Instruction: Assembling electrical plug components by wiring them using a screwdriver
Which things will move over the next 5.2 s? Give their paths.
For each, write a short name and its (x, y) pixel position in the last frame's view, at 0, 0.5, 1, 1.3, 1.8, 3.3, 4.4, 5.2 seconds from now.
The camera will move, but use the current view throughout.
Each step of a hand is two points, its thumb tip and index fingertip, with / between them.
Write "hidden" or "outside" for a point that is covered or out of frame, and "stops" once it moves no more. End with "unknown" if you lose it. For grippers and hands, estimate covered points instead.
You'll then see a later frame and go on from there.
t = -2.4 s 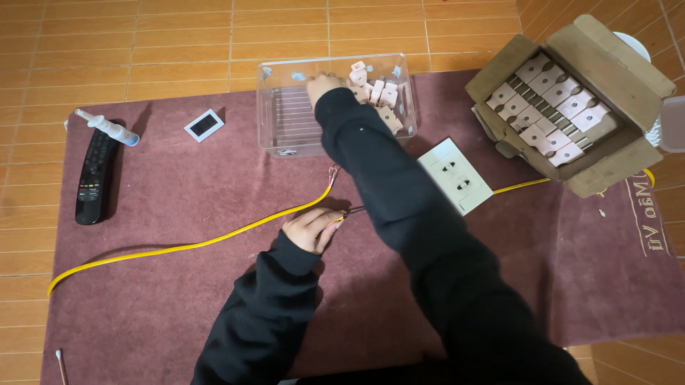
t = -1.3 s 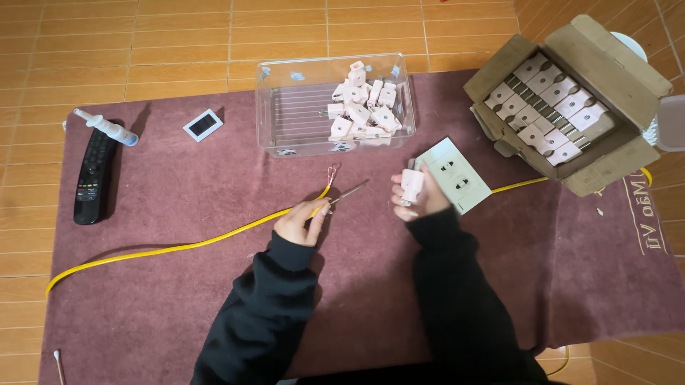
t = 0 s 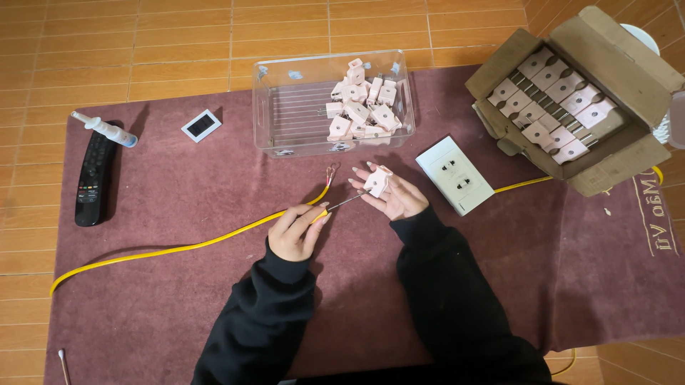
pink plug casing half: (380, 183) (382, 189) (381, 193) (380, 191) (378, 188) (375, 190) (377, 188) (395, 190)
left hand: (327, 217)/(327, 207) (326, 220)/(329, 211) (326, 224)/(336, 219) (313, 210)/(326, 223) (331, 219)/(328, 205) (320, 214)/(324, 212) (314, 209)/(324, 215) (304, 205)/(318, 211)
right hand: (390, 180)/(371, 164) (390, 188)/(374, 178) (386, 193)/(368, 186) (375, 202)/(374, 182) (376, 196)/(375, 180) (370, 202)/(370, 183) (372, 201)/(371, 183) (371, 196)/(378, 182)

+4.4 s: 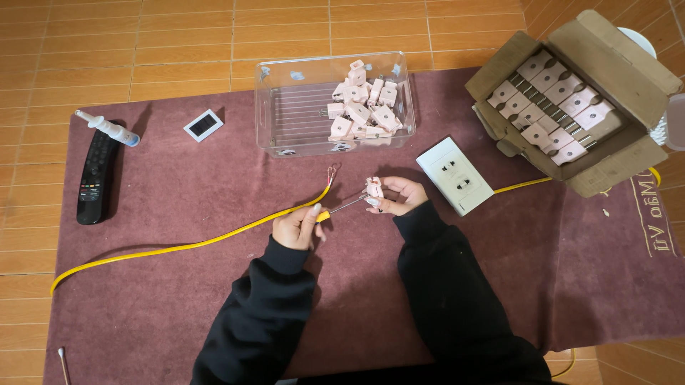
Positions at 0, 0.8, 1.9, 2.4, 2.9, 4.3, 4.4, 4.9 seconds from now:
pink plug casing half: (378, 187) (395, 190) (392, 175) (400, 170) stops
right hand: (372, 200)/(372, 182) (371, 195)/(378, 181) (391, 183)/(413, 147) (380, 202)/(380, 196) (383, 198)/(380, 186) (380, 192)/(377, 176) (382, 191)/(380, 185) (383, 186)/(377, 181)

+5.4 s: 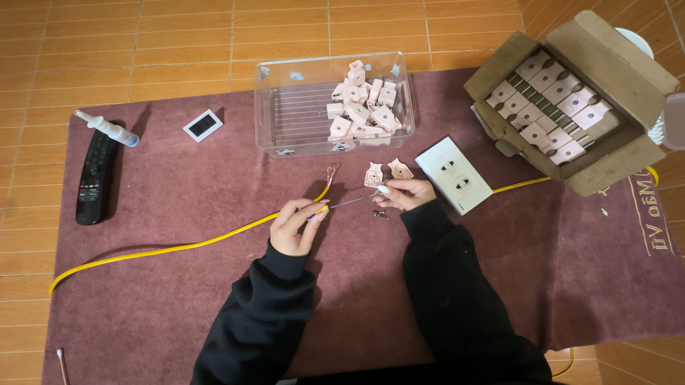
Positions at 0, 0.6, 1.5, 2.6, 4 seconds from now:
left hand: (324, 214)/(327, 204) (326, 218)/(334, 208) (331, 217)/(329, 201) (307, 203)/(320, 207) (304, 203)/(317, 208)
right hand: (386, 190)/(383, 186) (379, 196)/(378, 191) (377, 197)/(377, 193) (376, 195)/(375, 191) (380, 204)/(380, 198)

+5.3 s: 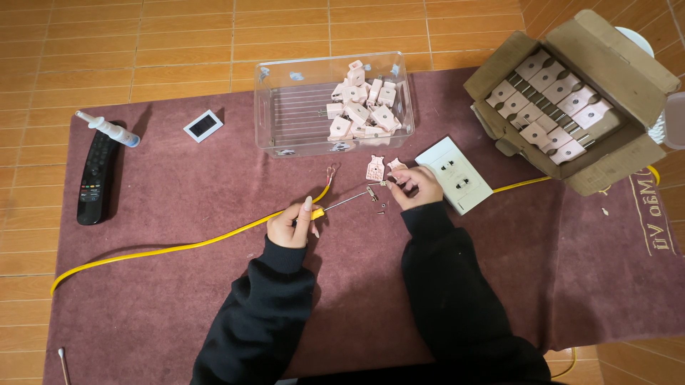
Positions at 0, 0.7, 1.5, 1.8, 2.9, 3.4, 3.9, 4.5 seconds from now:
small metal plug prong: (386, 183) (380, 186) (385, 182) (388, 187) (374, 191) (371, 199) stops
left hand: (306, 202)/(319, 210) (309, 204)/(320, 212) (308, 202)/(321, 211) (309, 203)/(320, 211) (330, 216)/(331, 209) (316, 209)/(327, 205) (336, 221)/(329, 196) (317, 208)/(325, 216)
right hand: (389, 185)/(393, 174) (380, 192)/(383, 184) (393, 183)/(389, 172) (394, 182)/(394, 177) (382, 192)/(380, 185) (377, 198)/(377, 193) stops

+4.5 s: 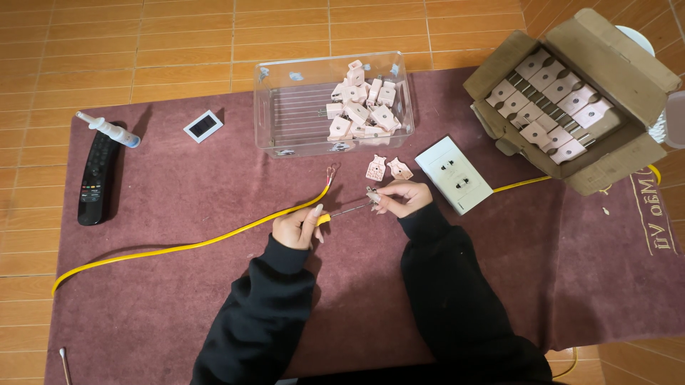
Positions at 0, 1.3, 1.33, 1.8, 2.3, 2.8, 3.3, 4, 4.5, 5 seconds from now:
yellow cable with stripped end: (204, 243) (203, 250) (208, 249) (222, 250) (224, 254) (223, 262) stops
small metal plug prong: (372, 198) (387, 176) (387, 176) (388, 181) (379, 186) (375, 189) (375, 190) (377, 189) (375, 191) (371, 191)
left hand: (316, 208)/(324, 216) (296, 207)/(301, 198) (304, 211)/(309, 202) (339, 226)/(343, 218) (340, 228)/(343, 223) (338, 233)/(345, 230) (335, 232)/(339, 230) (335, 225)/(339, 221) stops
right hand: (376, 197)/(376, 191) (389, 182)/(393, 171) (390, 182)/(393, 172) (398, 175)/(393, 174) (383, 187)/(381, 182) (381, 190)/(379, 188) (378, 187)/(378, 184) (386, 184)/(386, 181) (382, 189)/(383, 183) (381, 191)/(382, 185)

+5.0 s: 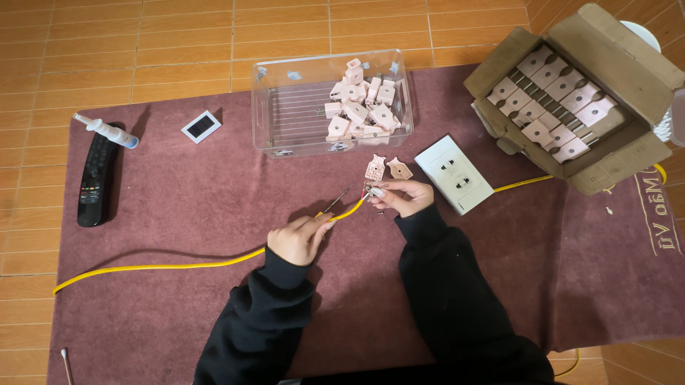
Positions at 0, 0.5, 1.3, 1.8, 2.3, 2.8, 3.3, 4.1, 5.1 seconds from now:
yellow-handled screwdriver: (323, 213) (324, 213) (300, 201) (312, 222) (314, 219) (316, 219) (319, 220) (306, 206) (306, 206)
small metal plug prong: (369, 191) (366, 197) (362, 203) (360, 205) (361, 207) (364, 204) (365, 206) (365, 198) (323, 159)
left hand: (330, 224)/(333, 218) (326, 220)/(325, 214) (308, 218)/(297, 198) (306, 223)/(309, 219) (312, 226)/(315, 208) (306, 220)/(313, 205) (306, 223)/(322, 216) (332, 231)/(335, 220) (314, 212)/(312, 206)
right hand: (379, 191)/(380, 185) (376, 196)/(374, 192) (369, 204)/(370, 200) (370, 205)/(369, 201) (369, 209)/(368, 204) (372, 207)/(371, 201) (374, 206)/(373, 201) (373, 199)/(372, 194) (365, 206)/(367, 185)

